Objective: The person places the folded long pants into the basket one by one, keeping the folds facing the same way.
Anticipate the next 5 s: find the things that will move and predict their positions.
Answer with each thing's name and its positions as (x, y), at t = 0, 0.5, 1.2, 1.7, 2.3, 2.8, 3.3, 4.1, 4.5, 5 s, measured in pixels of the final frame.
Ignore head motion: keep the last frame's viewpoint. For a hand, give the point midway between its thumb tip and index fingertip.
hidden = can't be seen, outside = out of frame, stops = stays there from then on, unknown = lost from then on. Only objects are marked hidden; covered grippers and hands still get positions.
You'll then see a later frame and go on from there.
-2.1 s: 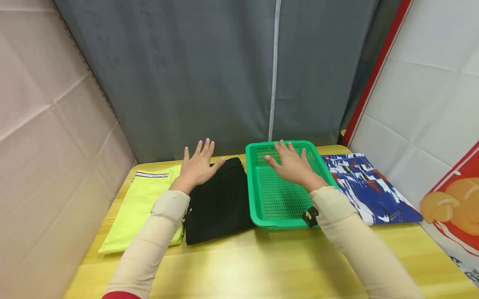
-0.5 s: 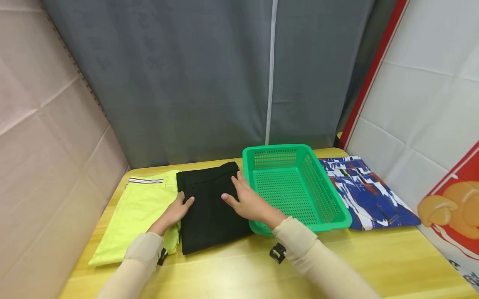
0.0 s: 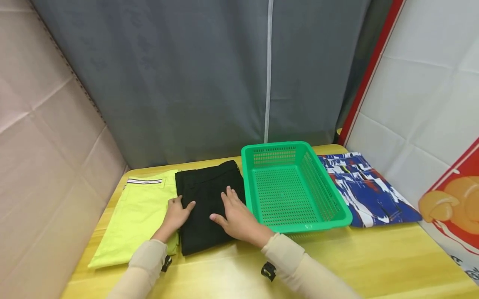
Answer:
folded black pants: (211, 206) (211, 206) (211, 206) (212, 205) (211, 206) (210, 206) (200, 200) (191, 198) (189, 194) (198, 186)
left hand: (185, 200) (185, 202) (182, 202) (183, 202) (186, 200) (182, 195) (170, 189) (160, 184) (156, 181) (161, 175)
right hand: (216, 207) (213, 223) (232, 217) (243, 209) (244, 210) (243, 213) (233, 210) (226, 206) (223, 203) (232, 195)

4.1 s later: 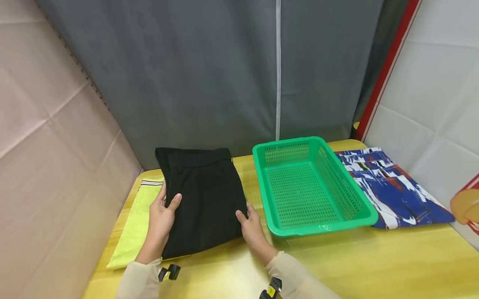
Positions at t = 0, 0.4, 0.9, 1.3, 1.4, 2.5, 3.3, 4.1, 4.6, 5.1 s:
folded black pants: (202, 200) (200, 197) (208, 189) (223, 181) (230, 180) (286, 178) (307, 177) (309, 183) (304, 184) (303, 186)
left hand: (172, 186) (167, 182) (172, 177) (187, 171) (195, 171) (251, 178) (272, 175) (276, 180) (283, 192) (284, 198)
right hand: (238, 207) (235, 204) (244, 196) (260, 189) (265, 187) (322, 181) (343, 178) (342, 180) (329, 186) (320, 196)

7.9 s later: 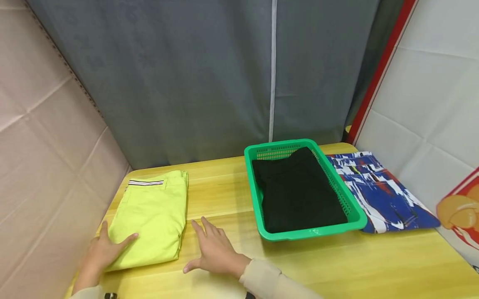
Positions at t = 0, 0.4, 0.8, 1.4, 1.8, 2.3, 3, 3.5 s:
folded neon yellow pants: (150, 218) (150, 218) (151, 219) (153, 223) (156, 223) (159, 222) (156, 202) (179, 185)
left hand: (114, 229) (114, 232) (119, 238) (125, 244) (132, 238) (140, 234) (144, 222) (164, 209)
right hand: (185, 246) (179, 244) (186, 241) (181, 244) (179, 242) (186, 232) (193, 213) (213, 200)

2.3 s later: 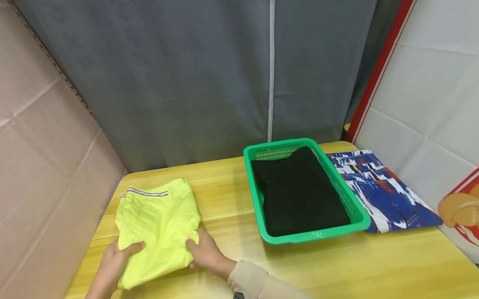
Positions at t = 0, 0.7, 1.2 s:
folded neon yellow pants: (158, 231) (156, 211) (179, 192)
left hand: (138, 241) (141, 229) (162, 215)
right hand: (185, 237) (193, 219) (213, 205)

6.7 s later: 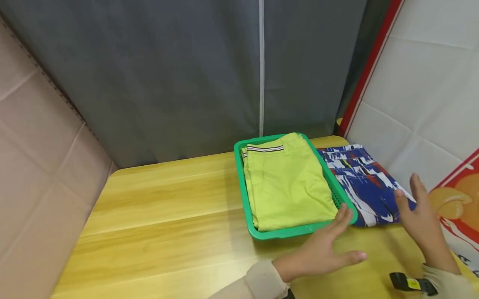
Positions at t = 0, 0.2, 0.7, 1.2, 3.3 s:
folded blue patterned pants: (368, 185) (368, 185) (368, 185) (369, 186) (375, 204)
left hand: (359, 233) (375, 244) (380, 236) (367, 232) (365, 238)
right hand: (409, 184) (420, 190) (433, 199) (428, 203) (413, 223)

